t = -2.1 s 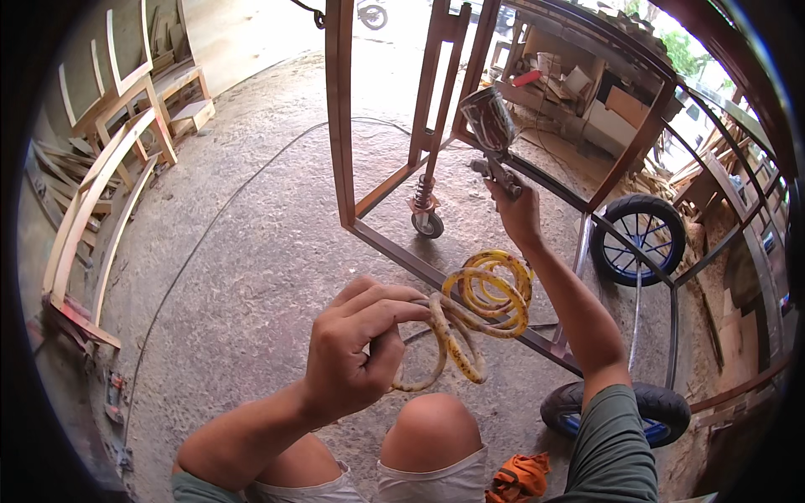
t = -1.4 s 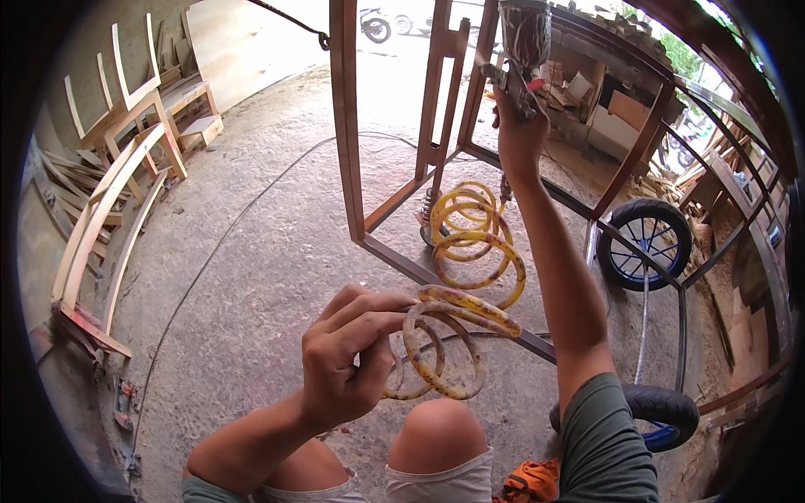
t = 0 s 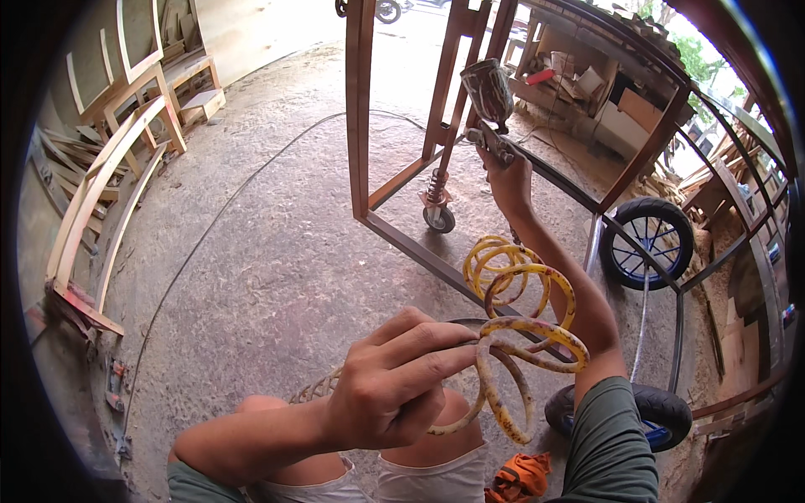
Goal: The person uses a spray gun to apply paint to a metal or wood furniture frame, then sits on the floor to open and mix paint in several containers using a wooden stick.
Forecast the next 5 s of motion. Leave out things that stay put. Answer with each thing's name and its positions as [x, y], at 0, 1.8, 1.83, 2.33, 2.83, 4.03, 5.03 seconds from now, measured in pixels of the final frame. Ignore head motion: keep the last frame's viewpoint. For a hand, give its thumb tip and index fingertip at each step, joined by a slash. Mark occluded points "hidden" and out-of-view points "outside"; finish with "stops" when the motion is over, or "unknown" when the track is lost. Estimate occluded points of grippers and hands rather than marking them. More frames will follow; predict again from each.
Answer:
metal spray gun with paint cup: [493, 123] [442, 187] [442, 186] [461, 169] [425, 228] [450, 119] [419, 77]
yellow coiled air hose: [516, 324] [527, 338] [527, 338] [511, 351] [462, 390] [419, 370] [326, 361]
left hand: [434, 372]/[469, 352] [455, 377]/[483, 352] [454, 377]/[482, 352] [437, 397]/[455, 373] [372, 428]/[401, 407] [339, 418]/[372, 405] [240, 418]/[259, 401]
right hand: [480, 151]/[486, 140] [463, 219]/[466, 219] [464, 216]/[466, 216] [465, 205]/[465, 198] [426, 262]/[429, 263] [417, 189]/[427, 171] [361, 131]/[373, 126]

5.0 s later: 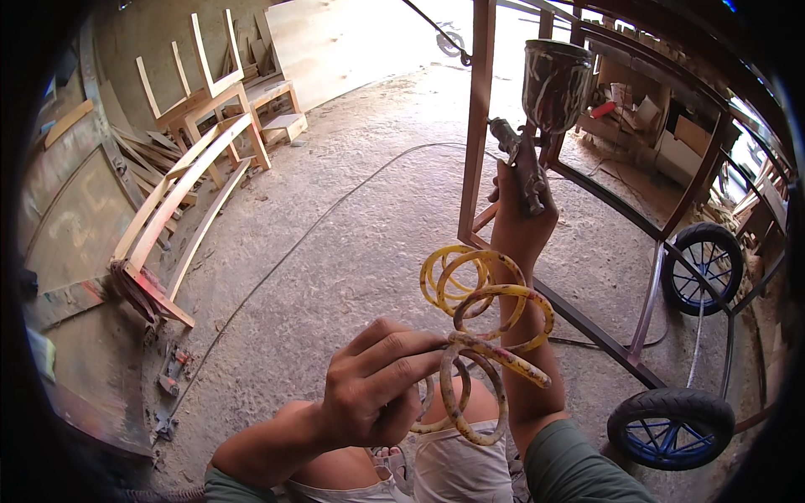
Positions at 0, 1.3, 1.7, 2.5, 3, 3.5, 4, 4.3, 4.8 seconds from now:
metal spray gun with paint cup: [541, 128] [559, 97] [552, 105] [500, 264] [524, 290] [596, 358] [645, 410] [656, 401] [608, 333]
yellow coiled air hose: [484, 327] [468, 323] [475, 319] [461, 389] [474, 407] [489, 450] [515, 480] [520, 481] [528, 455]
left hand: [408, 374]/[439, 353] [390, 387]/[417, 359] [396, 369]/[421, 346] [401, 401]/[423, 386] [408, 404]/[437, 392] [429, 430]/[455, 421] [462, 447]/[496, 439] [460, 452]/[484, 441] [453, 455]/[469, 440]
right hand: [502, 165]/[507, 161] [513, 128]/[514, 131] [508, 142]/[517, 133] [479, 297]/[491, 289] [502, 323]/[514, 314] [567, 389]/[577, 382] [614, 436]/[625, 430] [628, 426]/[633, 424] [586, 367]/[590, 367]

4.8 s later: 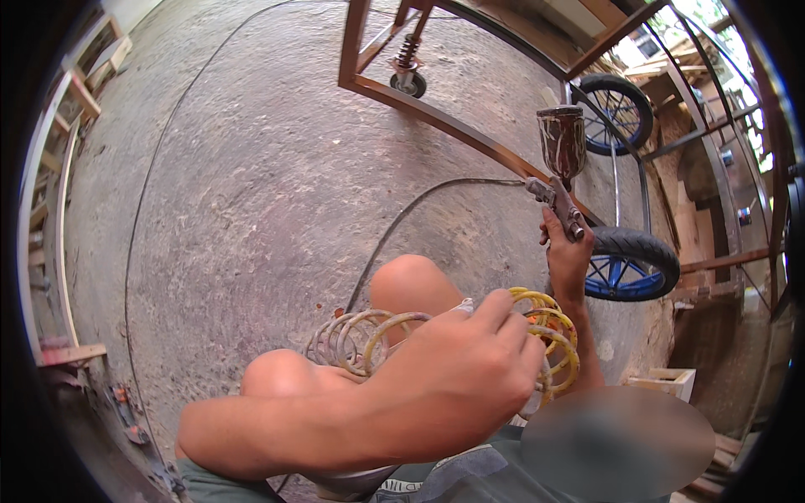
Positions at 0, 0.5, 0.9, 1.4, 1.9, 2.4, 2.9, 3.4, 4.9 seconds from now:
metal spray gun with paint cup: [561, 174] [486, 116] [436, 83] [506, 128] [595, 200] [618, 241] [613, 211] [649, 203] [604, 73]
yellow coiled air hose: [541, 333] [500, 288] [472, 270] [521, 302] [550, 339] [555, 362] [559, 344] [551, 325] [604, 243]
left hand: [493, 382]/[507, 358] [499, 375]/[496, 357] [491, 375]/[485, 358] [489, 376]/[488, 358] [502, 379]/[514, 359] [506, 387]/[525, 369] [521, 380]/[534, 365] [505, 348]/[515, 332] [591, 291]/[602, 286]
right hand: [546, 213]/[546, 211] [481, 160]/[482, 158] [435, 125]/[438, 125] [498, 165]/[500, 165] [580, 232]/[581, 232] [599, 264]/[600, 266] [598, 243]/[600, 226] [632, 222]/[625, 222] [589, 82]/[594, 87]

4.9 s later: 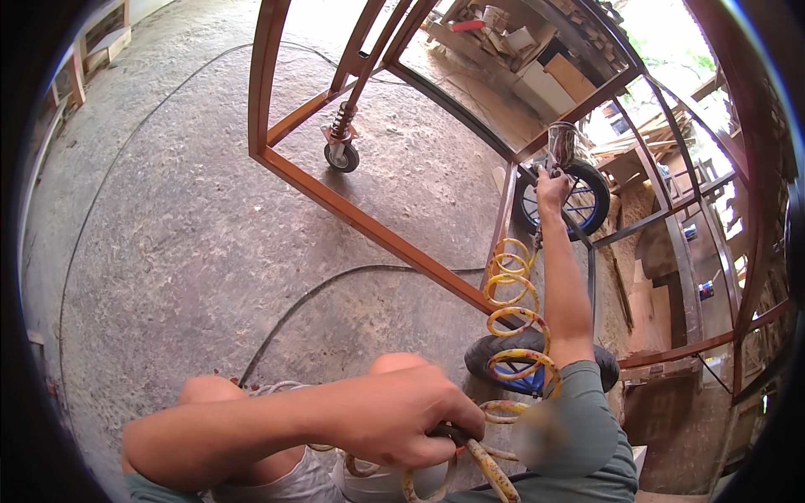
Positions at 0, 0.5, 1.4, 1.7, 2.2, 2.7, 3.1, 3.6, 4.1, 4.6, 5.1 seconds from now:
metal spray gun with paint cup: [557, 156] [511, 111] [441, 59] [459, 79] [514, 123] [568, 138] [542, 172] [492, 190] [483, 205] stops
yellow coiled air hose: [516, 358] [500, 330] [456, 279] [464, 286] [491, 326] [427, 324] [400, 355] [394, 357] stops
left hand: [443, 443]/[468, 434] [444, 433]/[474, 424] [397, 413]/[439, 408] [397, 415]/[438, 411] [418, 431]/[452, 424] [402, 305]/[387, 304] [602, 88]/[519, 36] [549, 138]/[514, 78] [554, 73]/[495, 78] [539, 82]/[492, 60] [548, 144]/[511, 67]
right hand: [539, 166]/[545, 171] [495, 123]/[497, 130] [423, 69]/[428, 73] [442, 90]/[449, 95] [497, 131]/[500, 140] [561, 159]/[556, 160] [539, 236]/[526, 210] [485, 273]/[477, 242] [481, 286]/[471, 258] [481, 287]/[470, 262] [471, 284]/[461, 256]

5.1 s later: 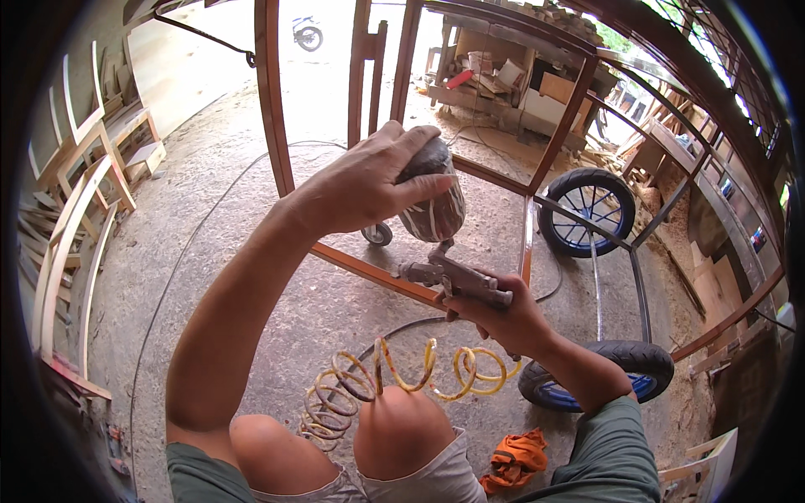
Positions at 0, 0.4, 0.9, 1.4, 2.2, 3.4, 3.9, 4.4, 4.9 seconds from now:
metal spray gun with paint cup: [447, 241] [456, 233] [567, 145] [551, 165] [554, 168] [444, 119] [446, 98] [455, 49] [476, 19]
yellow coiled air hose: [400, 371] [403, 369] [440, 338] [494, 335] [486, 320] [422, 286] [399, 279] [386, 261] [390, 253]
left hand: [452, 183]/[430, 133] [471, 200]/[430, 112] [373, 398]/[356, 381] [402, 427]/[391, 407] [392, 390]/[372, 374] [377, 366]/[350, 362] [360, 371]/[337, 363] [357, 377]/[329, 371] [361, 378]/[332, 371]
right hand: [453, 303]/[446, 285] [459, 283]/[453, 272] [552, 164]/[555, 172] [530, 178]/[534, 186] [538, 177]/[542, 185] [428, 129]/[431, 135] [427, 104]/[429, 111] [435, 52]/[437, 64] [453, 26]/[461, 23]

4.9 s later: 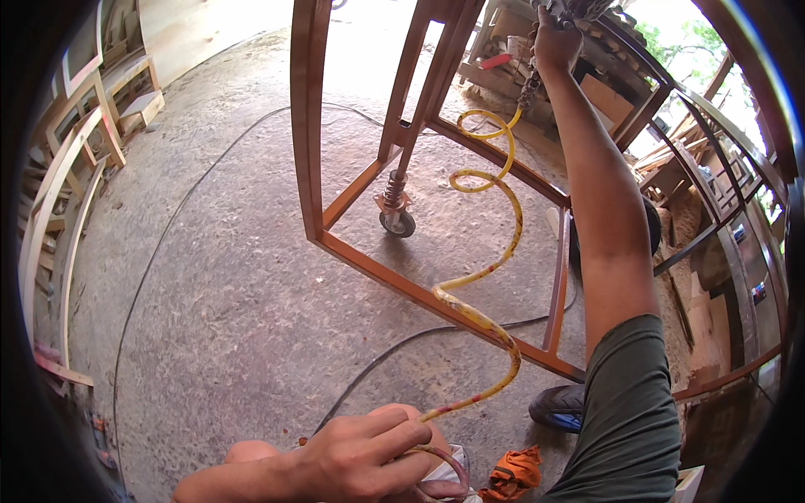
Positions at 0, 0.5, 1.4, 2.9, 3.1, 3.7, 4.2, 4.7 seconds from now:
metal spray gun with paint cup: [569, 10] [628, 38] [680, 101] [625, 216] [638, 222] [641, 213] [667, 238] [688, 257]
yellow coiled air hose: [459, 299] [497, 308] [557, 341] [539, 376] [530, 361] [502, 325] [520, 303] [543, 316]
left hand: [437, 478]/[400, 473] [450, 490]/[413, 476] [472, 492]/[461, 484] outside/[491, 498] outside/[474, 500] [516, 485]/[440, 438] [522, 372]/[457, 386] [556, 400]/[511, 359]
right hand: [541, 10]/[549, 9] [601, 36]/[604, 50] [653, 108]/[661, 117] [605, 221]/[605, 230] [619, 227]/[620, 235] [624, 214]/[624, 222] [652, 239]/[651, 246] [672, 260]/[672, 266]

